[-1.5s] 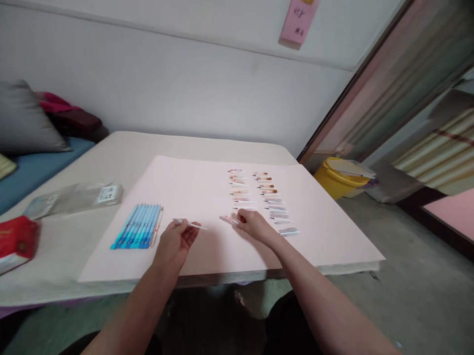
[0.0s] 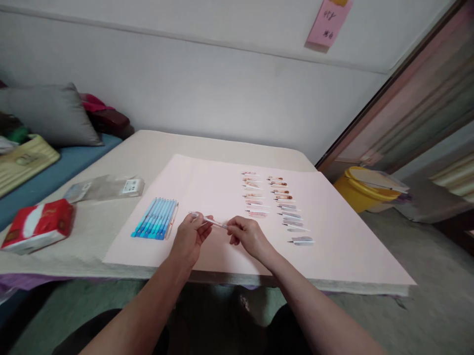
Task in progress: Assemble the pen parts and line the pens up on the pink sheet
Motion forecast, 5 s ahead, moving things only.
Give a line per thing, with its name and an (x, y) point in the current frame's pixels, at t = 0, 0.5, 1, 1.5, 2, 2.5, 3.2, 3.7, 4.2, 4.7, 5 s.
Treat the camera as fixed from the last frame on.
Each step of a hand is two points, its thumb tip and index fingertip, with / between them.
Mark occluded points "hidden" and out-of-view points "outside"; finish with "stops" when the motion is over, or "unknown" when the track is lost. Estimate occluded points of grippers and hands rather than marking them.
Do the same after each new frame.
pale pink pen front section with refill: (200, 217) (202, 217) (200, 214) (198, 214) (197, 215) (196, 216) (197, 213) stops
pink patterned pen barrel: (219, 225) (221, 226) (218, 223) (216, 222) (214, 223) (213, 223) (213, 222) (213, 222) (213, 221) (208, 225) (208, 227)
left hand: (205, 215)/(202, 217) (205, 214)/(202, 215) (204, 212)/(202, 212) (199, 210)/(196, 207) (195, 208)/(191, 204) (191, 207)/(185, 204) (193, 209)/(187, 203) (195, 208)/(188, 204) (195, 208)/(185, 204) (196, 207)/(186, 201) (196, 207)/(187, 200)
right hand: (229, 228)/(229, 234) (226, 230)/(224, 227) (223, 224)/(225, 229) (221, 226)/(222, 230) (220, 226)/(221, 230) (220, 227)/(220, 230) (218, 226)/(220, 231) (218, 225)/(220, 230) (223, 231)/(218, 224) (215, 231)/(218, 235) (215, 232)/(215, 237)

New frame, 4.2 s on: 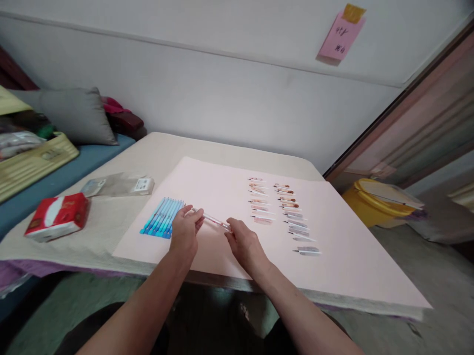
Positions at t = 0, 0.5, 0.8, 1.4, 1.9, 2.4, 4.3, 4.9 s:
pale pink pen front section with refill: (202, 214) (201, 211) (203, 212) (202, 212) (203, 211) (202, 214) (184, 214) (184, 212)
pink patterned pen barrel: (220, 223) (216, 226) (217, 228) (215, 228) (217, 226) (215, 232) (179, 229) (178, 227)
left hand: (203, 209)/(194, 205) (204, 208)/(195, 202) (205, 208)/(196, 201) (196, 205)/(199, 202) (197, 205)/(196, 203) (198, 205)/(197, 204) (235, 240)/(244, 240) (233, 239)/(242, 238)
right hand: (229, 234)/(225, 226) (222, 233)/(224, 237) (222, 234)/(221, 239) (221, 235)/(220, 239) (222, 233)/(222, 238) (220, 237)/(219, 242) (182, 239)/(180, 236) (179, 235)/(178, 231)

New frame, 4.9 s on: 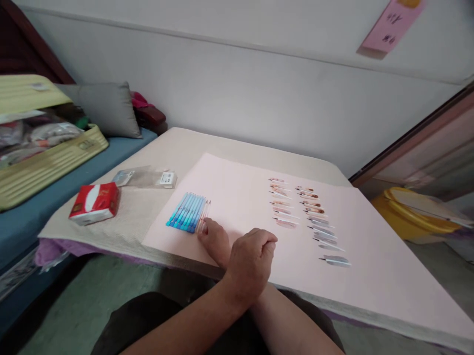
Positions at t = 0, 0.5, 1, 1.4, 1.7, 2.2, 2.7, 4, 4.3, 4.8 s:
pale pink pen grip section: (285, 223) (285, 223) (284, 225) (284, 226) (273, 226) (246, 235) (248, 236) (232, 218) (233, 212) (244, 222)
thin pen refill: (285, 219) (285, 219) (285, 219) (285, 219) (285, 219) (285, 219) (285, 219) (251, 231) (253, 230) (256, 233)
left hand: (270, 241)/(279, 241) (261, 232)/(267, 229) (261, 234)/(260, 234) (262, 236)/(260, 236) (256, 243)/(255, 238) (245, 234)/(248, 233) (248, 234)/(249, 233) (236, 215)/(234, 214) (242, 214)/(239, 210) (254, 223)/(251, 222)
right hand: (205, 230)/(203, 226) (237, 228)/(234, 225) (296, 228)/(291, 227) (291, 226)/(289, 226) (278, 228)/(278, 230) (270, 228)/(266, 227) (299, 225)/(294, 220) (264, 240)/(261, 239) (270, 240)/(261, 235) (262, 237)/(260, 240)

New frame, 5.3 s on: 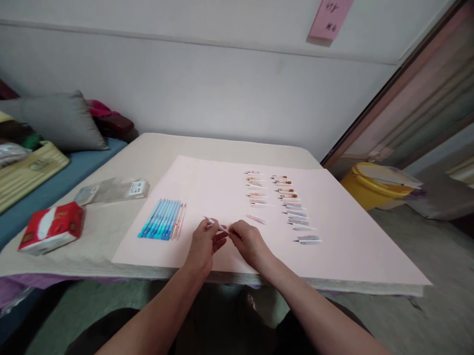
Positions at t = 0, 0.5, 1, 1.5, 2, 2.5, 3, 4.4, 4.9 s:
pale pink pen grip section: (213, 223) (206, 221) (197, 215) (199, 217) (206, 220) (206, 218) (207, 215) (203, 217) (203, 217)
thin pen refill: (225, 231) (223, 228) (215, 220) hidden hidden hidden hidden hidden hidden
pink patterned pen barrel: (256, 219) (257, 215) (229, 222) (226, 225) (226, 225) (223, 225) (222, 228) (218, 229) (217, 229)
left hand: (219, 221)/(217, 224) (212, 220)/(209, 221) (203, 215)/(199, 216) (205, 215)/(200, 217) (212, 216)/(209, 219) (212, 216)/(210, 218) (210, 212)/(212, 214) (208, 214)/(201, 208) (208, 213)/(200, 207)
right hand: (231, 232)/(231, 238) (259, 216)/(259, 216) (238, 228)/(238, 227) (237, 230)/(238, 230) (235, 232)/(234, 233) (233, 231)/(230, 233) (228, 233)/(229, 243) (224, 235)/(226, 246) (224, 234)/(226, 245)

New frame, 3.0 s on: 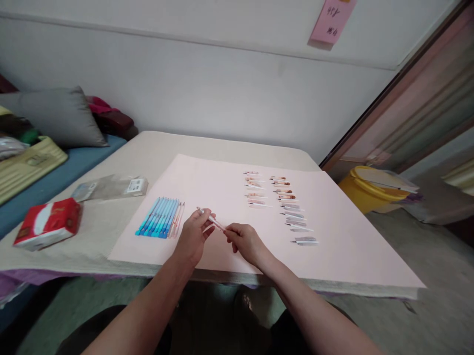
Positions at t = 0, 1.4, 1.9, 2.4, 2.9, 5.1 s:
left hand: (209, 210)/(210, 213) (207, 212)/(199, 206) stops

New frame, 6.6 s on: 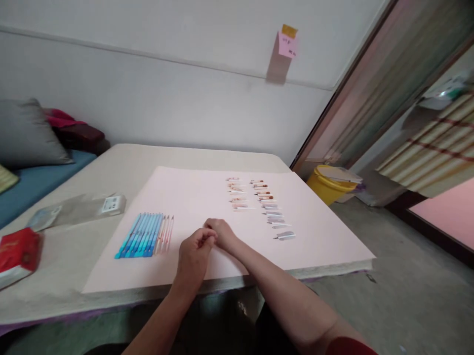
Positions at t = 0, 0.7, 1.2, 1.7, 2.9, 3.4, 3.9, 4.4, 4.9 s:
pale pink pen grip section: (241, 208) (242, 208) (208, 235) (205, 241) (190, 229) (190, 230) (192, 229) (202, 231) (200, 237)
thin pen refill: (243, 210) (243, 210) (243, 210) (243, 210) (207, 230) (206, 236) (206, 234) (210, 233) (207, 238)
left hand: (213, 237)/(217, 236) (218, 240)/(217, 239) (208, 241)/(208, 241) (204, 237)/(205, 236) (188, 226)/(187, 227) (190, 224)/(189, 225) (191, 223)/(190, 224) (207, 230)/(206, 234) (205, 236)/(203, 238)
right hand: (208, 229)/(206, 229) (250, 214)/(244, 211) (217, 237)/(217, 236) (251, 213)/(248, 208) (219, 235)/(219, 233) (218, 239)/(218, 239) (215, 239)/(216, 239) (213, 228)/(214, 230) (210, 223)/(207, 231)

